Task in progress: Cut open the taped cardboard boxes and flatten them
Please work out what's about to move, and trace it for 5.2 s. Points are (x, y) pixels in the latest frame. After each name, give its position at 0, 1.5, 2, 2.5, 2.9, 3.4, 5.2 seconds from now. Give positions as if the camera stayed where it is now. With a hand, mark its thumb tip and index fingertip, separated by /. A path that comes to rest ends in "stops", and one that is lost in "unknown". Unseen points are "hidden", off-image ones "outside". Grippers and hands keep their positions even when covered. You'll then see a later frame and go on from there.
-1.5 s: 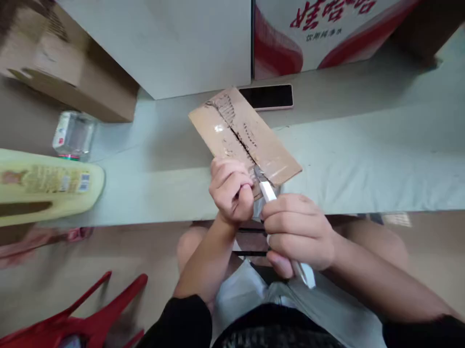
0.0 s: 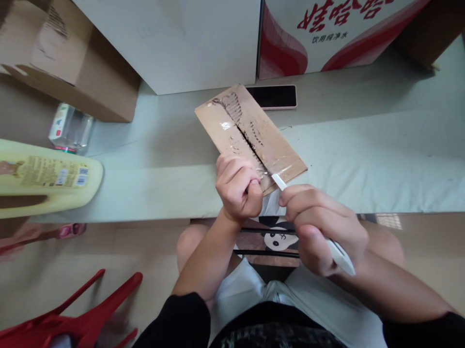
small brown cardboard box: (249, 138) (252, 137) (252, 137) (252, 138) (250, 141) (250, 142) (225, 139)
white utility knife: (309, 220) hidden (381, 196) (329, 154) (335, 155) stops
left hand: (254, 178)/(258, 188) (255, 179)/(259, 183) (267, 179)/(271, 170) (261, 179)/(267, 174) (255, 185)/(262, 178) (242, 188)/(266, 167) (179, 145)/(184, 154)

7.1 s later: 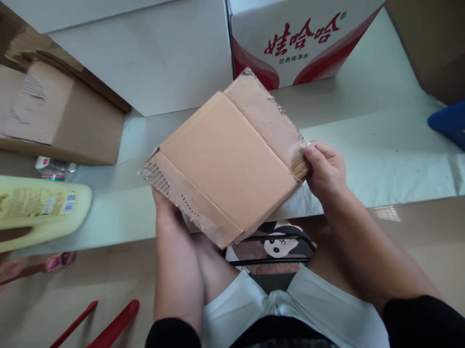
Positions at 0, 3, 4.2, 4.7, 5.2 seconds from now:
small brown cardboard box: (62, 116) (62, 116) hidden (245, 154) (242, 165)
left hand: (151, 159)/(168, 152) (138, 158)/(144, 181) (64, 210)/(80, 198) (125, 173)/(177, 155) (180, 152)/(180, 141)

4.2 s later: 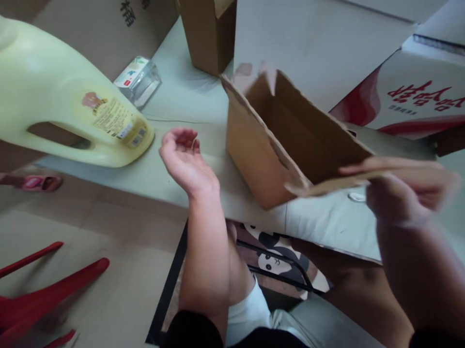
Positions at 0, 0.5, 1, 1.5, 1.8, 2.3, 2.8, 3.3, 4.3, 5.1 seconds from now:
small brown cardboard box: hidden (400, 160) (406, 173) (405, 177) (410, 179) (404, 179) (407, 180) (403, 179) (412, 183) (398, 160)
left hand: (164, 138)/(181, 134) (293, 136)/(320, 142) (318, 140)/(311, 130) (308, 140)/(316, 133) (307, 140)/(316, 134) (311, 140)/(310, 133) (309, 140)/(311, 134) (304, 142)/(312, 135) (304, 144)/(315, 137) unknown

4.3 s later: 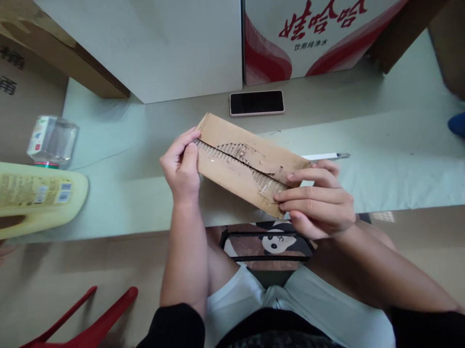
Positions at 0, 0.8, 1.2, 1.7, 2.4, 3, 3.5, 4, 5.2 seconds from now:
white utility knife: (324, 157) (324, 157) (324, 157) (324, 157) (320, 157) (356, 138) (327, 206) (302, 200) (322, 202)
small brown cardboard box: (248, 164) (236, 141) (229, 101) (257, 125) (236, 147) stops
right hand: (292, 210)/(283, 213) (292, 189)/(258, 171) (283, 190)/(272, 145) (296, 189)/(278, 157) (296, 166)/(289, 149) (337, 150)/(341, 131) (291, 202)/(310, 204) (312, 199)/(307, 202) (350, 190)/(327, 210)

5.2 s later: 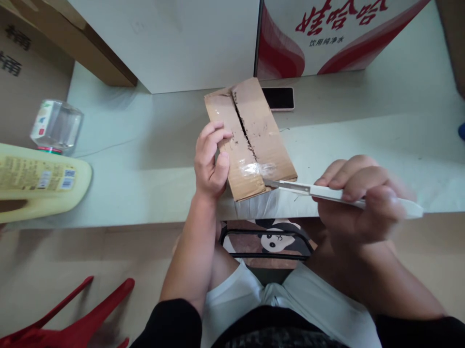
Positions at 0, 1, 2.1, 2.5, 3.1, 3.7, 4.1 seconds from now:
white utility knife: (341, 196) (322, 161) (318, 163) stops
small brown cardboard box: (250, 139) (227, 128) (256, 127) (266, 124) (276, 136) (247, 149) (264, 180)
left hand: (226, 156)/(232, 137) (201, 150)/(191, 129) (208, 147)/(207, 145) (210, 142)/(217, 145) (215, 154)/(211, 145) unknown
right hand: (372, 185)/(343, 206) (290, 170)/(297, 159) (287, 171)/(289, 146) (291, 166)/(301, 148) (333, 150)/(323, 149) (326, 156)/(309, 158) (325, 157)/(305, 164)

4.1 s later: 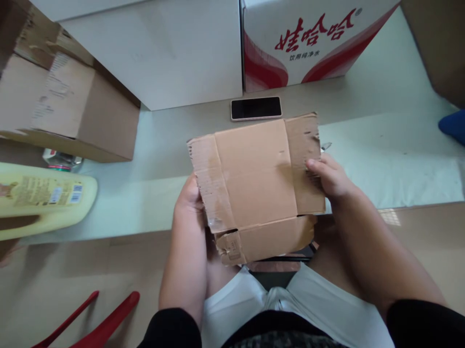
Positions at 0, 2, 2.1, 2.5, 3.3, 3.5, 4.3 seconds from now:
small brown cardboard box: (256, 184) (446, 71) (428, 53) (399, 24) hidden hidden hidden
small brown cardboard box: (78, 108) (78, 108) (78, 108) (78, 108) (78, 108) (78, 108) (151, 154)
left hand: (219, 168)/(219, 172) (144, 150)/(181, 134) (145, 151)/(180, 135) (126, 153)/(160, 134) (88, 182)/(119, 176) (68, 189)/(111, 188) (26, 230)/(55, 220)
right hand: (307, 160)/(293, 166) outside unknown

